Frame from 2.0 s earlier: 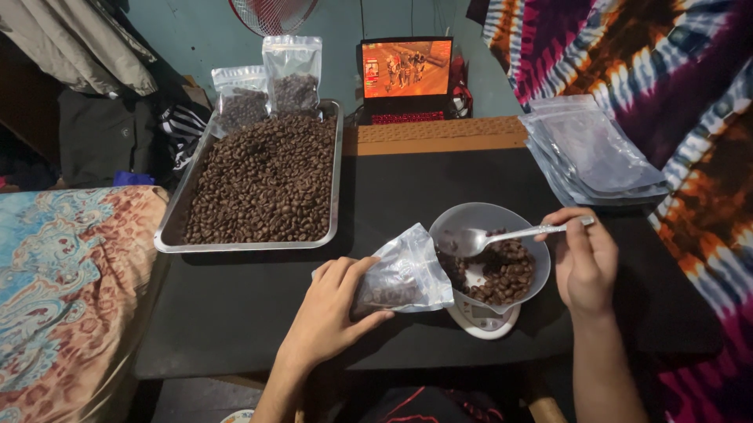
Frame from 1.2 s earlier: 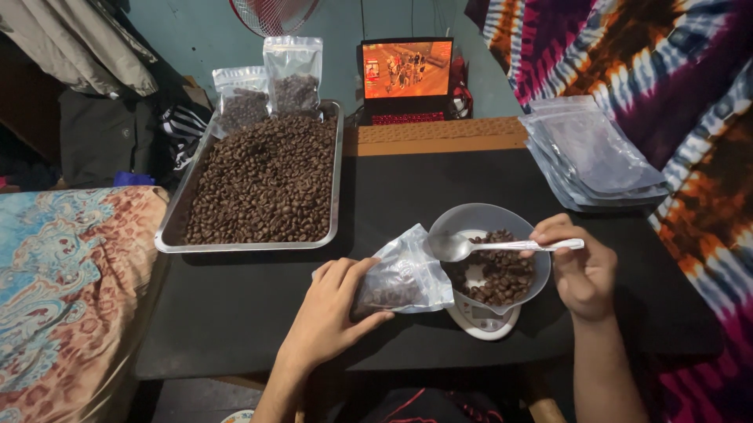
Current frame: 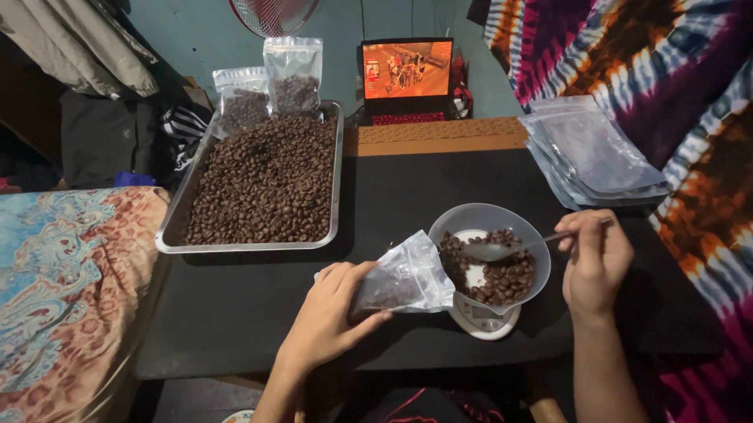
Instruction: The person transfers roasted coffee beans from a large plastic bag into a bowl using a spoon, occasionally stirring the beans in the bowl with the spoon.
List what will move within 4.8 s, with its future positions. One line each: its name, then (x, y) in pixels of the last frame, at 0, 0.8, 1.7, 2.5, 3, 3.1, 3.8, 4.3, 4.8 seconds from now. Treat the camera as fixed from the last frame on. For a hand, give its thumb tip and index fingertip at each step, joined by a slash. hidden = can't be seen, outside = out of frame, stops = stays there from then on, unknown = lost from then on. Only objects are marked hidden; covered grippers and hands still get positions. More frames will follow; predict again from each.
metal spoon: (535, 241) (536, 235) (536, 226) (537, 227) (536, 226) (536, 226) (507, 262) (531, 234) (532, 224)
right hand: (593, 215)/(574, 233) (599, 214)/(580, 226) (588, 213)/(569, 220) (590, 216)/(571, 222) (590, 217)/(570, 222) (589, 216)/(570, 223) (562, 257)/(537, 252) (589, 218)/(573, 227) (581, 211)/(566, 219)

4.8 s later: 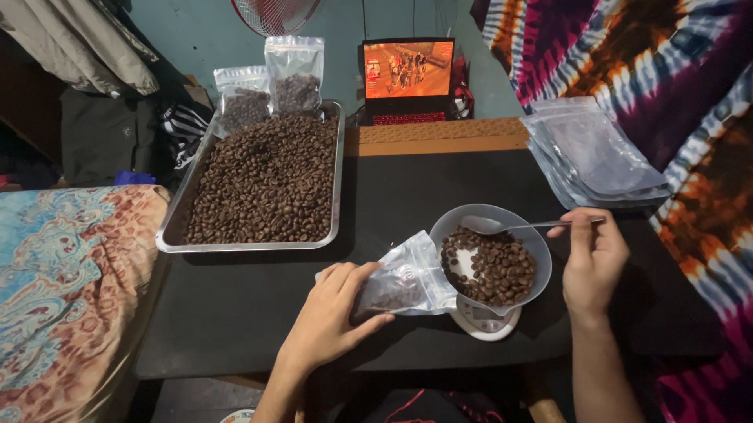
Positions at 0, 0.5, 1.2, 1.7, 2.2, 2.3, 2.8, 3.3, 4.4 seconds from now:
metal spoon: (533, 224) (532, 224) (534, 223) (527, 227) (524, 231) (523, 230) (519, 229) (508, 251) (524, 235)
right hand: (582, 212)/(567, 220) (581, 210)/(566, 219) (583, 211)/(569, 219) (573, 211)/(560, 220) (569, 217)/(557, 224) (567, 217)/(555, 223) (567, 215)/(550, 220) (562, 238)/(541, 242) (569, 219)/(557, 227)

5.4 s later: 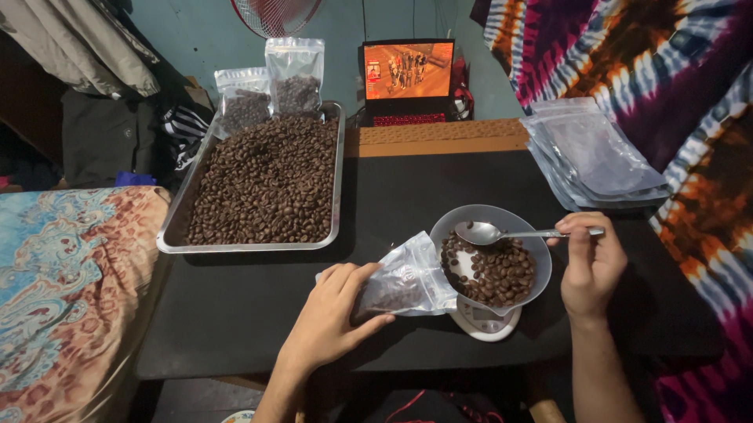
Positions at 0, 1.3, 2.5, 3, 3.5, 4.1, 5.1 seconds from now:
metal spoon: (529, 234) (496, 263) (536, 228) (533, 230) (546, 226) (533, 231) (531, 228)
right hand: (581, 226)/(565, 233) (551, 263)/(527, 256) (594, 215)/(579, 220) (590, 215)/(574, 220) (604, 215)/(588, 221) (576, 216)/(568, 224) (585, 221)/(571, 221)

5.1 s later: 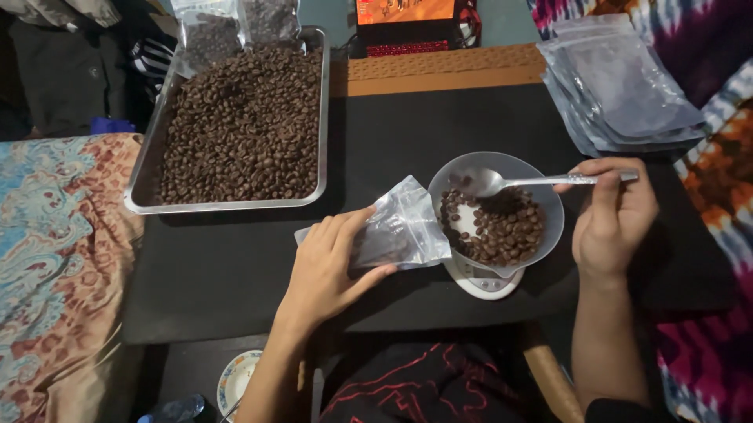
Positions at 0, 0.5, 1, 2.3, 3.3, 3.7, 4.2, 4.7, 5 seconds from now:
metal spoon: (544, 180) (507, 211) (551, 181) (542, 183) (522, 179) (529, 192) (436, 244) (428, 255) (406, 264)
silver zip pouch with coffee beans: (379, 235) (372, 236) (372, 236) (378, 231) (376, 237) (375, 237) (381, 240) (384, 248) (384, 252)
left hand: (394, 267)/(372, 211) (388, 291)/(345, 196) (326, 333)/(274, 184) (402, 281)/(373, 187) (382, 275)/(356, 207) (382, 276)/(356, 207) (390, 289)/(365, 211) (398, 306)/(369, 210) (397, 304)/(374, 217)
right hand: (609, 173)/(590, 171) (568, 214)/(563, 211) (612, 170)/(605, 172) (587, 167)/(584, 172) (563, 166)/(560, 166) (571, 180)/(565, 180) (450, 265)/(434, 258) (449, 257)/(431, 255) (423, 290)/(408, 277)

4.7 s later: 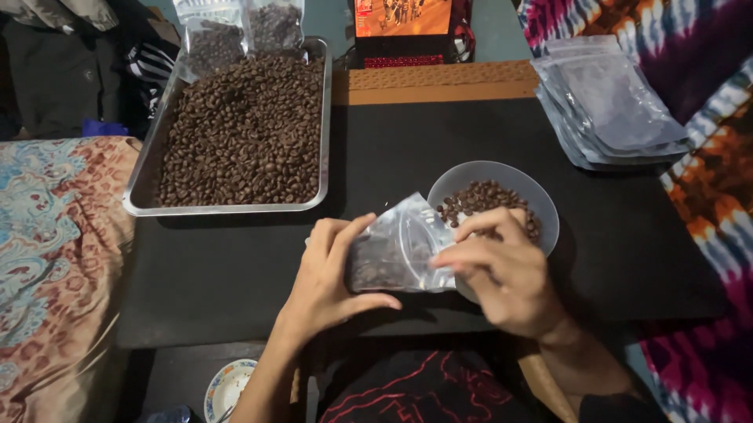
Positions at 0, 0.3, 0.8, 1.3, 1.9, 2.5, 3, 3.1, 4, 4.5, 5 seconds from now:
metal spoon: (433, 258) (411, 267) (519, 209) (546, 183) (539, 184) (533, 183) (491, 213) (507, 205) (552, 186) (546, 181) (546, 178)
silver zip pouch with coffee beans: (387, 253) (387, 256) (367, 244) stops
left hand: (400, 310)/(372, 215) (398, 308)/(378, 222) (362, 287)/(361, 218) (361, 278)/(361, 217) (377, 275)/(362, 215) stops
right hand: (454, 261)/(435, 259) (428, 293)/(413, 280) (587, 201)/(571, 203) (601, 173)/(584, 179) (581, 166)/(574, 174) (582, 165)/(568, 173) (538, 220)/(525, 210) (558, 209)/(545, 203) (604, 165)/(592, 176) (595, 164)/(583, 170) (596, 164)/(582, 168)

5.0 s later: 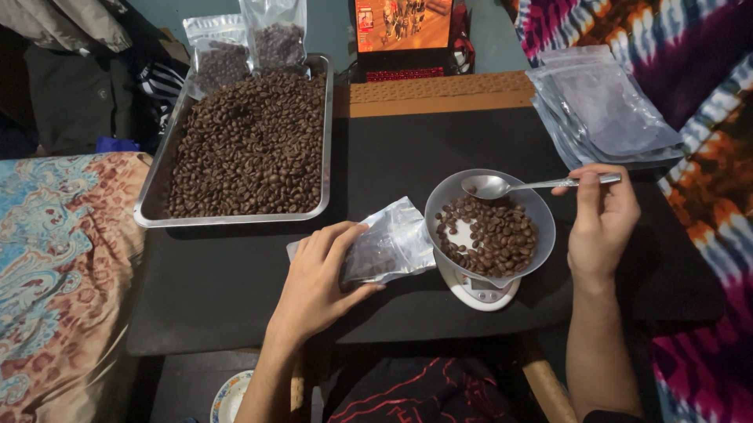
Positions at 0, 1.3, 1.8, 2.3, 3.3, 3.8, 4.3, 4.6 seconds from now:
metal spoon: (541, 184) (533, 205) (518, 206) (518, 196) (485, 224) (527, 210) (512, 208) (510, 203)
right hand: (589, 171)/(576, 175) (582, 191)/(567, 195) (553, 196)/(546, 198) (558, 187)/(552, 190) (529, 232)/(520, 226) (573, 190)/(560, 199) (550, 194)/(541, 197) (548, 192)/(539, 194)

